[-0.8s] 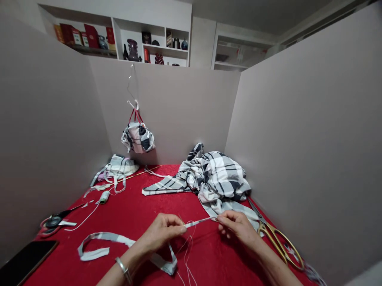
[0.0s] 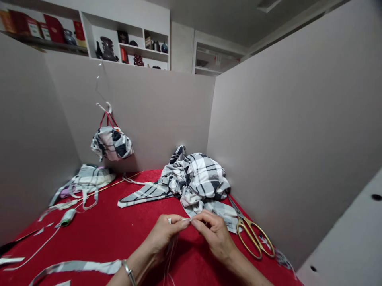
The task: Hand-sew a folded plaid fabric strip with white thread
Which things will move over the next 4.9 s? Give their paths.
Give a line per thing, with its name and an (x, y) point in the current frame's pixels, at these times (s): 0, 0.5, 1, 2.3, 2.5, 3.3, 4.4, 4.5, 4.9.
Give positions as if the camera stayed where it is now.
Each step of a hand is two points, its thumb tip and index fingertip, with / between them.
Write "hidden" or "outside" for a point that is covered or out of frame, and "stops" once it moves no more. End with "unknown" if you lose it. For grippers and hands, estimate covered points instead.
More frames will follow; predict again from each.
long plaid fabric strip: (112, 268) (120, 268) (111, 271) (117, 271) (115, 272) (119, 273) (126, 273) (124, 274) (112, 272)
large gold-handled scissors: (244, 221) (242, 221) (229, 210) (178, 225) (175, 223) (175, 222) (180, 224) stops
needle with white thread: (171, 253) (170, 252) (151, 258) (159, 273) (157, 276) outside outside outside outside
left hand: (192, 220)/(181, 232) (184, 221)/(188, 228) (166, 221)/(166, 227) (173, 229)/(167, 246) (175, 232)/(172, 244) (180, 237)/(177, 245) (173, 268)/(177, 272) (174, 271)/(177, 272) (175, 265)/(175, 268)
right hand: (194, 219)/(191, 227) (246, 234)/(248, 234) (233, 239)/(233, 226) (182, 231)/(187, 236) (182, 230)/(189, 235) (183, 226)/(187, 232) (193, 248)/(194, 259) (190, 245)/(193, 258) (177, 234)/(174, 243)

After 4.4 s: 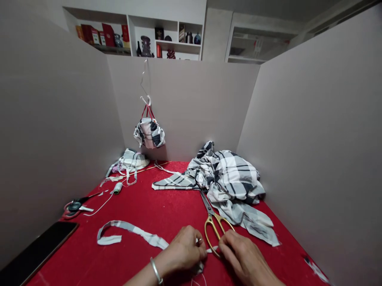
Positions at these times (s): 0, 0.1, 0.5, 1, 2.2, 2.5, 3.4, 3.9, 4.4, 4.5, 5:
long plaid fabric strip: (161, 243) (160, 243) (153, 239) (157, 241) (157, 241) (159, 241) (159, 242) (159, 242) (157, 241) stops
needle with white thread: (200, 278) (199, 280) (199, 278) (199, 277) (198, 275) (201, 269) stops
left hand: (201, 253)/(204, 258) (202, 256)/(204, 258) (206, 251)/(205, 253) (201, 249)/(203, 251) (198, 251)/(202, 251) (203, 230)/(201, 241) (214, 239)/(207, 244) (204, 228)/(207, 227) (201, 228)/(201, 231) (200, 231)/(200, 235) (203, 234)/(203, 242)
right hand: (222, 241)/(223, 252) (220, 238)/(222, 250) (208, 224)/(204, 231) (209, 224)/(212, 225) (212, 221)/(211, 225) (211, 222)/(210, 225) (214, 222)/(216, 225) (211, 222)/(207, 206) (219, 234)/(215, 229) (222, 240)/(218, 241) (220, 220)/(217, 226)

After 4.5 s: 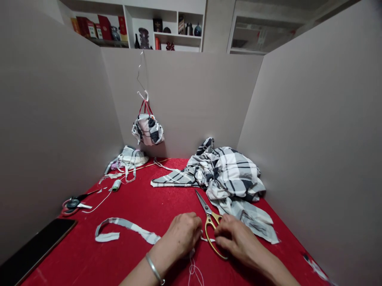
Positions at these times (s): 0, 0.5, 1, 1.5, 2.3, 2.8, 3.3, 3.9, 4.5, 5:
left hand: (198, 229)/(198, 233) (201, 232)/(202, 240) (200, 228)/(203, 229) (200, 230)/(203, 229) (205, 219)/(205, 231) (209, 221)/(207, 234) (212, 228)/(213, 231) (211, 222)/(211, 228) (210, 225)/(210, 233) (213, 231)/(212, 237)
right hand: (220, 239)/(216, 240) (218, 219)/(215, 225) (209, 221)/(206, 209) (208, 229)/(204, 212) (210, 226)/(200, 219) (211, 241)/(200, 234) (218, 248)/(205, 239) (215, 224)/(211, 230) (213, 226)/(209, 223) (213, 226)/(215, 236)

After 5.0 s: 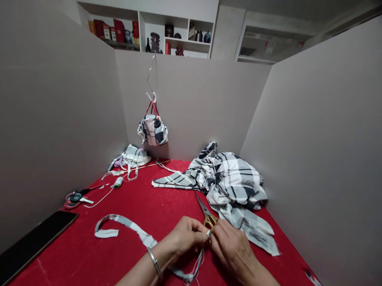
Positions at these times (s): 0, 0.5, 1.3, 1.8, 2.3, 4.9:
long plaid fabric strip: (150, 242) (153, 245) (150, 239) (148, 240) (145, 265) (105, 263)
large gold-handled scissors: (208, 217) (208, 215) (208, 209) (207, 209) (208, 211) (204, 213)
left hand: (213, 236)/(211, 242) (201, 239)/(200, 247) (197, 227)/(201, 229) (182, 270)/(180, 266) unknown
right hand: (213, 231)/(214, 241) (218, 231)/(214, 231) (216, 225)/(211, 225) (203, 232)/(198, 230) (204, 235)/(199, 237) unknown

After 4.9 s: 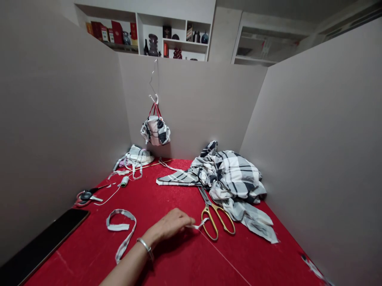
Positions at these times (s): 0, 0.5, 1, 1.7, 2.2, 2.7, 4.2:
long plaid fabric strip: (121, 252) (121, 253) (127, 251) (121, 256) (117, 259) (117, 259) (131, 247)
needle with white thread: hidden hidden (206, 252) (215, 219) hidden hidden (201, 254)
left hand: (192, 219)/(190, 230) (190, 217)/(189, 224) (192, 217)/(194, 220) (194, 222)/(191, 231) (188, 221)/(187, 229) (191, 223)/(188, 230) unknown

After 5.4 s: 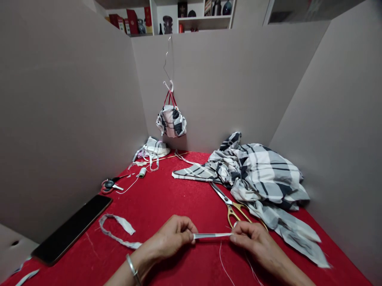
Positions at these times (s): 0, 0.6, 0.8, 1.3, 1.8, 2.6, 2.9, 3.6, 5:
long plaid fabric strip: (136, 245) (144, 243) (146, 243) (148, 241) (149, 240) (136, 247) (130, 255) (134, 258) (121, 253)
left hand: (194, 238)/(199, 241) (191, 233)/(197, 234) (195, 236)/(196, 232) (197, 230)/(194, 234) (196, 229)/(192, 230) (197, 229)/(197, 238) (198, 233)/(196, 238) (199, 228)/(198, 235) (203, 236)/(206, 233)
right hand: (230, 235)/(239, 244) (230, 234)/(239, 242) (231, 234)/(239, 242) (231, 234)/(240, 244) (231, 235)/(237, 246) (230, 240)/(233, 246) (228, 241)/(232, 246) (226, 236)/(221, 226) (207, 238)/(205, 238)

